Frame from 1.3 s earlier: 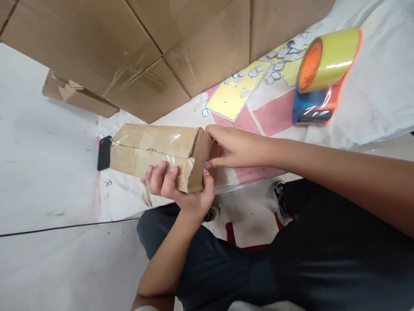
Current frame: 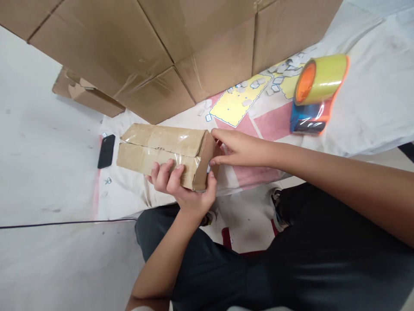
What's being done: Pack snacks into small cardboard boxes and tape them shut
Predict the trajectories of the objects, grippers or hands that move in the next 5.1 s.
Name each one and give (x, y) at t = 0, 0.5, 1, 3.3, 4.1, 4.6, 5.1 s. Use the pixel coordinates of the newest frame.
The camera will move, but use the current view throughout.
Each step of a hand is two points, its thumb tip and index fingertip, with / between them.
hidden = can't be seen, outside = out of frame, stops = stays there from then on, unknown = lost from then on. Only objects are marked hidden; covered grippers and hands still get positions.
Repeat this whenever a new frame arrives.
small taped cardboard box: (166, 155) (167, 154) (169, 154) (390, 25) outside outside outside
left hand: (208, 175)/(185, 166) (205, 174)/(183, 167) (206, 175)/(184, 167) (247, 184)/(247, 165) (150, 155)/(136, 146) (110, 103)/(82, 111) (112, 98)/(91, 108)
right hand: (211, 163)/(213, 151) (208, 163)/(215, 151) (213, 168)/(213, 153) (404, 57)/outside unknown

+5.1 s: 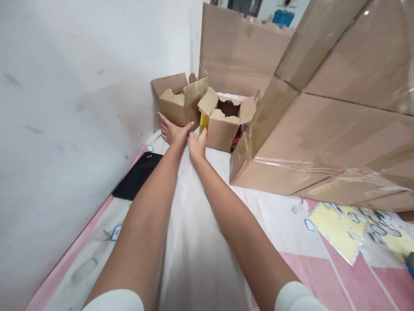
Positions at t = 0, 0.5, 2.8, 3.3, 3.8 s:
small cardboard box with ragged flaps: (180, 103) (185, 103) (399, 302) outside outside
yellow snack carton: (204, 124) (205, 119) outside hidden outside
left hand: (190, 124)/(159, 116) (192, 128)/(164, 113) outside/(312, 271) outside/(326, 256) outside/(328, 264)
right hand: (192, 129)/(205, 123) (195, 126)/(208, 119) outside unknown

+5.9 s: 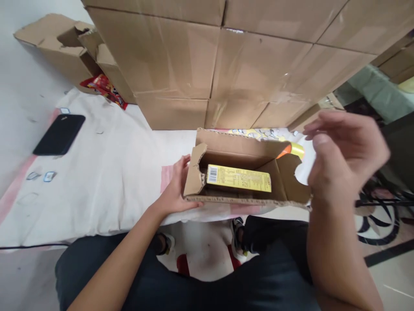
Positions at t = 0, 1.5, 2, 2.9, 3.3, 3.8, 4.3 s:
small cardboard box with ragged flaps: (241, 173) (235, 183) (235, 182) (231, 181) (230, 181) (228, 181) (222, 176)
orange and blue tape dispenser with yellowish roll: (291, 151) (291, 151) (291, 151) (281, 163) (280, 165) (285, 170) (301, 176)
left hand: (203, 209)/(181, 157) (199, 201)/(211, 193) (203, 197)/(214, 181) (200, 194)/(208, 179) (201, 194)/(207, 179) (200, 196)/(206, 177) (194, 186)/(200, 166)
right hand: (320, 139)/(317, 120) (288, 179)/(264, 170) (284, 182)/(263, 170) (279, 170)/(276, 160) (276, 168)/(275, 161) (294, 162)/(286, 168) (323, 163)/(302, 165)

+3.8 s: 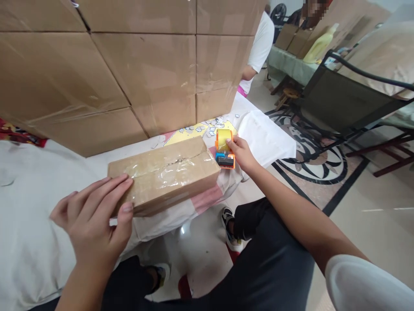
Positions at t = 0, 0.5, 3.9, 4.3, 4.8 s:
small cardboard box with ragged flaps: (164, 176) (157, 173) (146, 171) stops
orange and blue tape dispenser with yellowish roll: (224, 148) (233, 147) (218, 167) (216, 166) (223, 159)
left hand: (129, 202)/(131, 181) (118, 195)/(121, 173) (222, 233)/(223, 244) (220, 231)/(220, 241) (222, 242)/(215, 260)
right hand: (225, 137)/(228, 145) (239, 128)/(234, 137) (217, 165)/(216, 164) (215, 173)/(215, 158) (220, 173)/(222, 154)

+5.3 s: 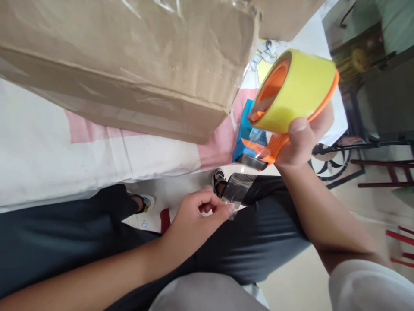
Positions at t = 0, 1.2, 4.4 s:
orange and blue tape dispenser with yellowish roll: hidden (282, 104) (350, 179)
left hand: (230, 205)/(222, 218) (227, 208)/(213, 223) (231, 215)/(222, 183)

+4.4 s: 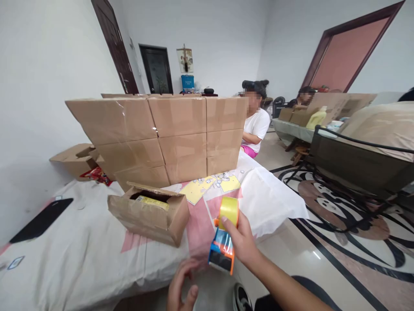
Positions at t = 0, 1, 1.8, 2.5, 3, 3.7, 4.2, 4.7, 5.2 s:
orange and blue tape dispenser with yellowish roll: (225, 233) (210, 237) (203, 223) (206, 220) (216, 224) (222, 222) stops
right hand: (222, 215)/(222, 219) (208, 218)/(209, 221) (204, 203)/(204, 209) (206, 201)/(206, 207) (216, 205)/(215, 210) (222, 205)/(222, 209) stops

